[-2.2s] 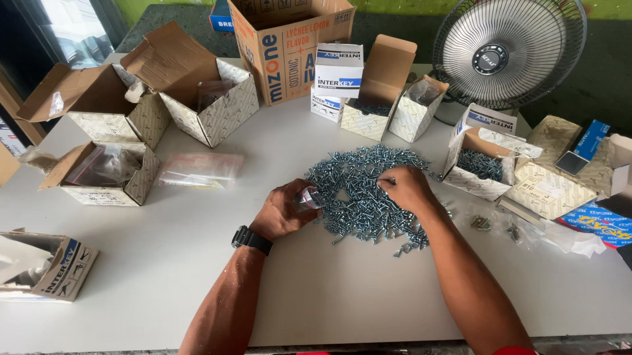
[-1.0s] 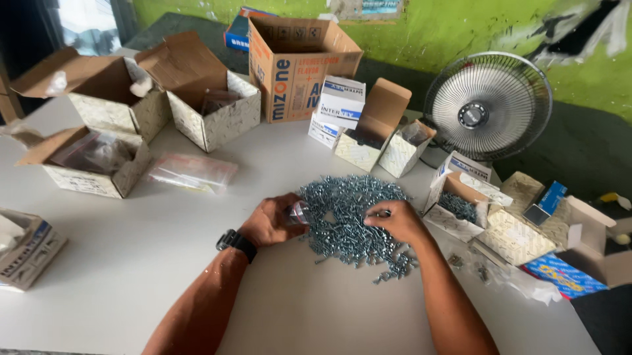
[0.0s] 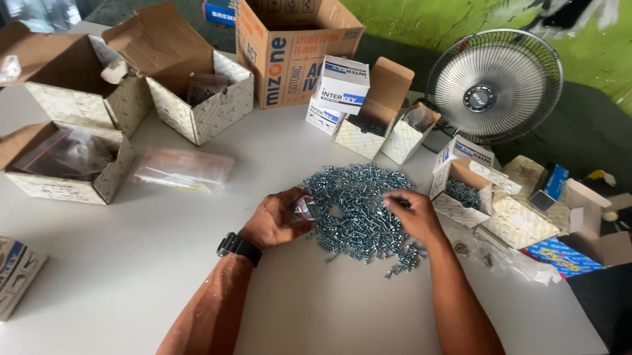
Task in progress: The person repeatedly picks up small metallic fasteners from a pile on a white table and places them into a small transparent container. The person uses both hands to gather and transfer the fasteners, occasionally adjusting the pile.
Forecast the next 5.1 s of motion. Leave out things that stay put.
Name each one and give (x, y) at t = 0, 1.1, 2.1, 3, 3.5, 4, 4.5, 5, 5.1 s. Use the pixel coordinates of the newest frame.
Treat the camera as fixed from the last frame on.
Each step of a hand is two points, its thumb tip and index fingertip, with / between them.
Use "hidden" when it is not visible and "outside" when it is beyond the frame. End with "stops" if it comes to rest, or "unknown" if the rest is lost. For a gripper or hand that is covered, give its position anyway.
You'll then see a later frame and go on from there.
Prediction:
handful of metal screws: (403, 203) (436, 211) (419, 208) (408, 220) (432, 216) (415, 222) (438, 216) (419, 225) (415, 225)
right hand: (385, 203)/(382, 195) (421, 217)/(421, 210) (408, 208)/(407, 207) (397, 221)/(398, 218) (432, 207)/(429, 201) (404, 222)/(400, 217) (445, 206)/(435, 205) (406, 230)/(403, 226) (403, 228)/(403, 226)

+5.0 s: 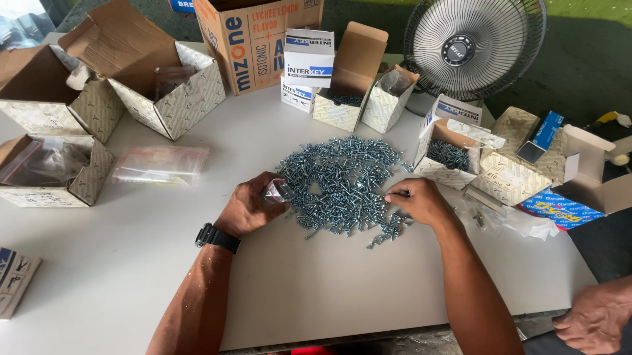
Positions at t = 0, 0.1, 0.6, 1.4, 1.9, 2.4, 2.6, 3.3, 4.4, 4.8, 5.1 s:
handful of metal screws: (402, 193) (399, 194) (401, 186) (415, 183) (391, 199) (395, 189) (395, 194) hidden (416, 187) (403, 198) (398, 192)
right hand: (389, 199)/(386, 196) (387, 198)/(387, 195) (408, 168)/(395, 176) (420, 169)/(409, 174) (377, 202)/(376, 198) (379, 189)/(380, 185) (380, 195)/(380, 190) (393, 180)/(393, 183) (421, 174)/(411, 179) (390, 209)/(391, 207) (387, 186)/(386, 187)

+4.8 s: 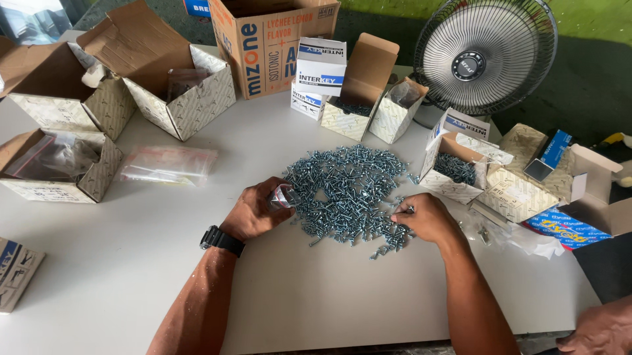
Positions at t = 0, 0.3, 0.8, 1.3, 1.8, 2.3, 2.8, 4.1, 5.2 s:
handful of metal screws: (408, 209) (404, 202) (396, 191) (406, 190) (395, 195) (402, 203) (385, 202) hidden hidden
right hand: (395, 220)/(395, 217) (393, 196)/(392, 197) (379, 192)/(381, 189) (389, 190)/(391, 187) (385, 195)/(384, 189) (392, 185)/(392, 191) (371, 207)/(370, 202) (375, 203)/(376, 200) (348, 187)/(344, 185)

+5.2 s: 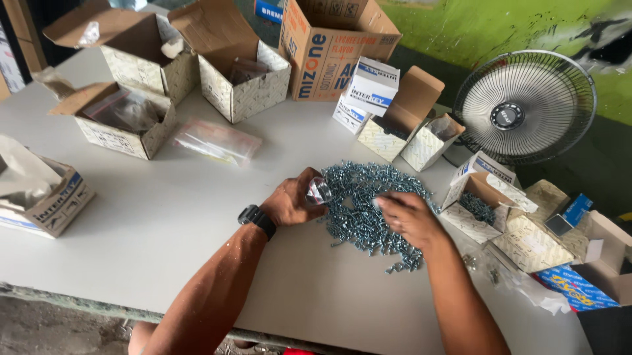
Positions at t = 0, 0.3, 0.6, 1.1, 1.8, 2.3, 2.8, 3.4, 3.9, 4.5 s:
handful of metal screws: hidden hidden (328, 186) (327, 185) (323, 169) hidden hidden hidden hidden hidden
right hand: (379, 201)/(375, 199) (321, 187)/(323, 192) (321, 182)/(318, 187) (326, 189)/(316, 187) (322, 182)/(315, 175) (311, 177)/(315, 164) (367, 228)/(386, 200) (397, 229)/(423, 210) (402, 224)/(417, 202) (357, 232)/(392, 204)

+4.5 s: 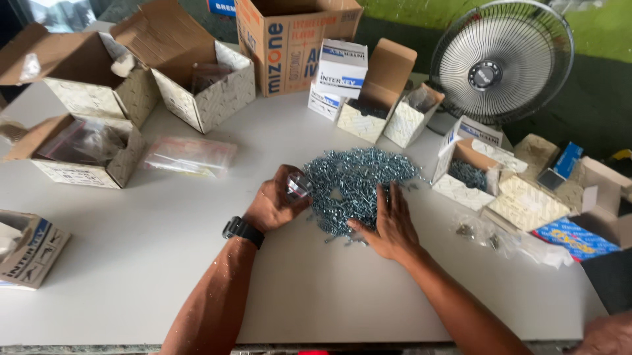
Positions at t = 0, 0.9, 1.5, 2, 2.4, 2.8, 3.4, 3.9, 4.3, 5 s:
right hand: (347, 222)/(379, 186) (349, 191)/(366, 172) (316, 237)/(337, 183) (351, 193)/(369, 169) (377, 182)/(393, 166) (335, 211)/(357, 179) (343, 208)/(363, 176) (368, 191)/(388, 166) (348, 207)/(369, 178) (361, 199)/(382, 171)

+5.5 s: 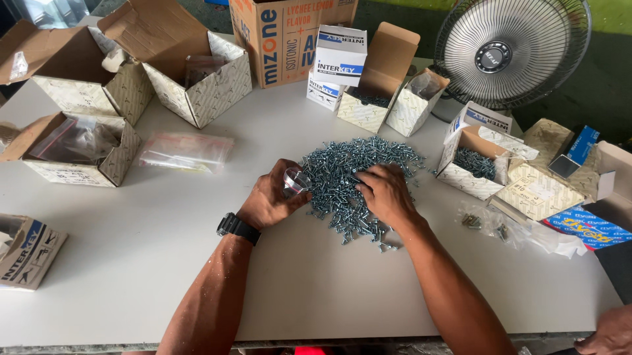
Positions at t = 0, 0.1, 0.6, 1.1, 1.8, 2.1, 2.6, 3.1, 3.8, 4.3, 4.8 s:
handful of metal screws: hidden hidden (390, 182) (393, 185) (377, 189) (410, 176) (399, 186) (400, 184) (392, 180) stops
right hand: (357, 187)/(356, 177) (361, 186)/(360, 181) (378, 180)/(377, 174) (374, 187)/(373, 181) (367, 188)/(369, 186) (420, 164)/(404, 167) (386, 186)/(385, 182) (387, 188)/(388, 187) (384, 179)/(385, 174) stops

